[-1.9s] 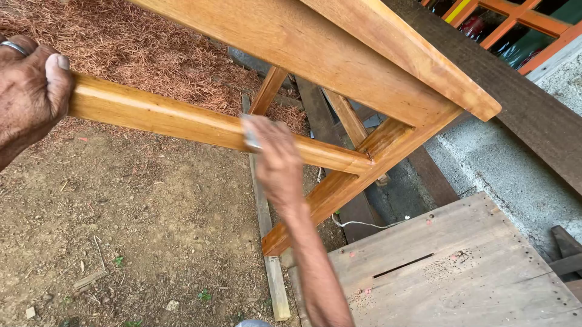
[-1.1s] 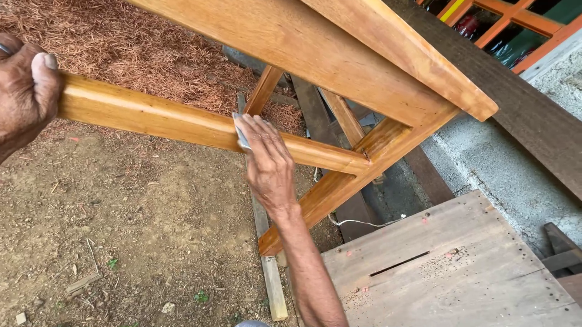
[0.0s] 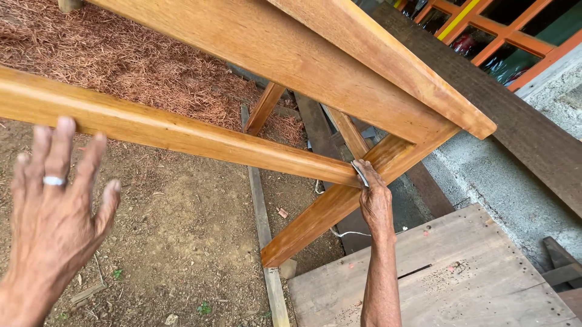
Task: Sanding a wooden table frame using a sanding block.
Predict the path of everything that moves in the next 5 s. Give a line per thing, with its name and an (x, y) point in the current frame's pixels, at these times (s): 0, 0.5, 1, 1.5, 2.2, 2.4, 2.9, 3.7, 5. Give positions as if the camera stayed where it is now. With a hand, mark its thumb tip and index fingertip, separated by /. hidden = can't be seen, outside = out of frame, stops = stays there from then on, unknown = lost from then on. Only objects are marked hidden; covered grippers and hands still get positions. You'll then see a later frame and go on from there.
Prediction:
small gray sanding pad: (360, 174) (357, 177) (361, 175) (353, 175) (330, 172) (330, 172) (329, 177) (313, 175) (317, 170)
left hand: (116, 187)/(95, 135) (137, 269)/(130, 246) (117, 270)/(105, 252) (121, 268)/(107, 248) (123, 268)/(108, 247) (123, 268)/(111, 249) (122, 270)/(111, 252) (120, 273)/(109, 254) (124, 269)/(112, 251)
right hand: (361, 178)/(357, 160) (363, 183)/(357, 166) (360, 177)/(355, 163) (353, 176)/(348, 164) (338, 183)/(326, 159) (335, 179)/(323, 158) (329, 183)/(324, 161) (308, 172)/(310, 159) (314, 171)/(316, 160)

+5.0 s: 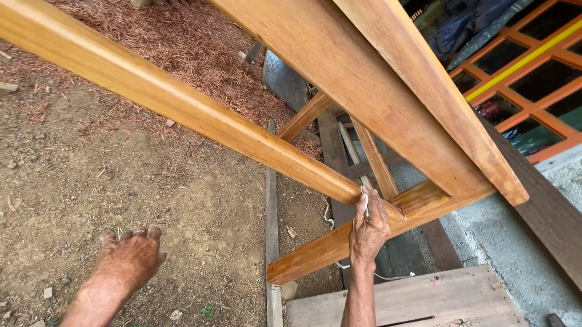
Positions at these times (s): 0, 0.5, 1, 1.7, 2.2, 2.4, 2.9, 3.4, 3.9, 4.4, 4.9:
small gray sanding pad: (366, 195) (281, 149) (345, 189) (394, 207) (382, 202) (394, 207) (332, 184) (380, 210) (366, 199) (400, 212) (364, 195)
left hand: (167, 254)/(155, 235) (168, 255)/(155, 234) (162, 257)/(152, 237) (165, 253)/(154, 231) (161, 252)/(150, 229) (160, 253)/(147, 233) (157, 252)/(145, 232) (156, 254)/(140, 239) stops
right hand: (363, 195)/(365, 186) (276, 146)/(282, 134) (341, 185)/(343, 172) (393, 203)/(394, 196) (375, 205)/(382, 190) (387, 209)/(396, 198) (330, 200)/(344, 179) (368, 215)/(392, 207) (348, 203)/(373, 197) (381, 216)/(413, 211) (343, 212)/(377, 189)

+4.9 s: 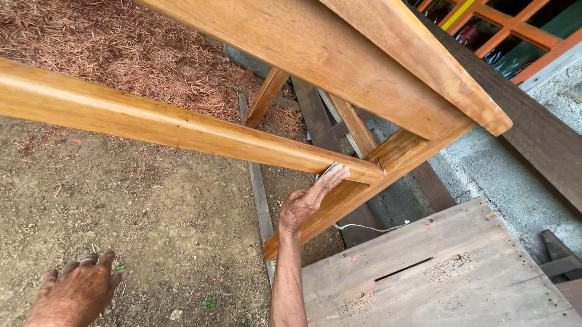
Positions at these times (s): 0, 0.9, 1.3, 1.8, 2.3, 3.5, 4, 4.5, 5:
small gray sanding pad: (329, 172) (315, 168) (326, 170) (370, 183) (349, 171) (325, 179) (245, 135) (251, 145) (284, 155)
right hand: (312, 194)/(340, 164) (306, 189)/(322, 158) (319, 190)/(337, 163) (357, 194)/(378, 175) (348, 185)/(352, 161) (327, 187)/(326, 172) (246, 155)/(228, 139) (246, 156)/(218, 152) (280, 175)/(262, 162)

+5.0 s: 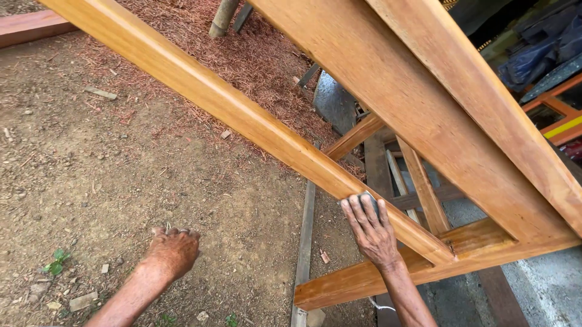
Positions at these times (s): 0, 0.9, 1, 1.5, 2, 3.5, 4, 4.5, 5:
small gray sanding pad: (368, 203) (324, 169) (350, 186) (362, 197) (250, 117) (256, 120) (372, 213) (300, 155) (264, 124)
right hand: (357, 220)/(346, 202) (322, 182)/(292, 170) (342, 201)/(320, 187) (334, 220)/(335, 195) (242, 145)/(214, 118) (249, 140)/(223, 118) (365, 225)/(348, 212) (295, 171)/(266, 159) (266, 143)/(230, 127)

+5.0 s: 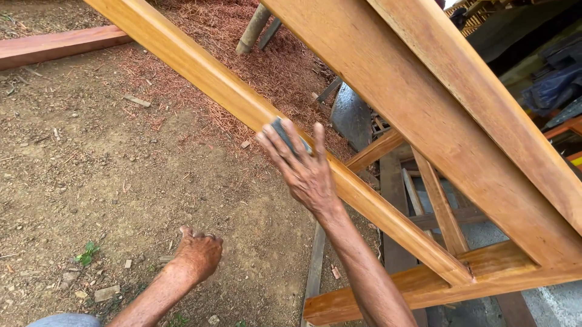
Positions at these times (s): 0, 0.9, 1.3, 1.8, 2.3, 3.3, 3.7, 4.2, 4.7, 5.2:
small gray sanding pad: (290, 136) (296, 143) (279, 129) (384, 220) (256, 100) (316, 154) (242, 92) (392, 219) (252, 105) (351, 191)
right hand: (290, 154)/(258, 137) (287, 156)/(264, 140) (276, 148)/(247, 130) (383, 222)/(380, 198) (256, 106)/(243, 81) (312, 156)/(306, 134) (246, 102)/(237, 72) (384, 219)/(385, 199) (267, 115)/(248, 82) (356, 211)/(344, 176)

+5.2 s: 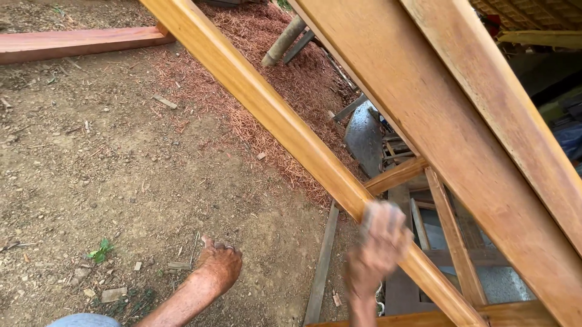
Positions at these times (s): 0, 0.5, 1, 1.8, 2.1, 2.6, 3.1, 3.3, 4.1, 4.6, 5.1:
small gray sanding pad: (377, 221) (353, 180) (308, 142) (314, 147) (274, 105) (357, 212) (283, 104) (292, 118) (318, 140) (349, 192) (353, 188)
left hand: (228, 273)/(229, 259) (231, 276)/(235, 258) (231, 272)/(232, 258) (232, 272)/(233, 256) (230, 254)/(231, 237) (230, 269)/(233, 243) (231, 226)/(228, 202) (224, 217)/(219, 196) (211, 251)/(214, 230) (211, 250)/(217, 224) (267, 221)/(272, 188)
right hand: (379, 240)/(374, 206) (345, 192)/(342, 169) (311, 158)/(288, 135) (304, 161)/(286, 138) (263, 131)/(244, 97) (353, 228)/(338, 208) (277, 128)/(253, 97) (291, 136)/(263, 112) (307, 157)/(290, 132) (342, 199)/(325, 184) (355, 209)/(346, 176)

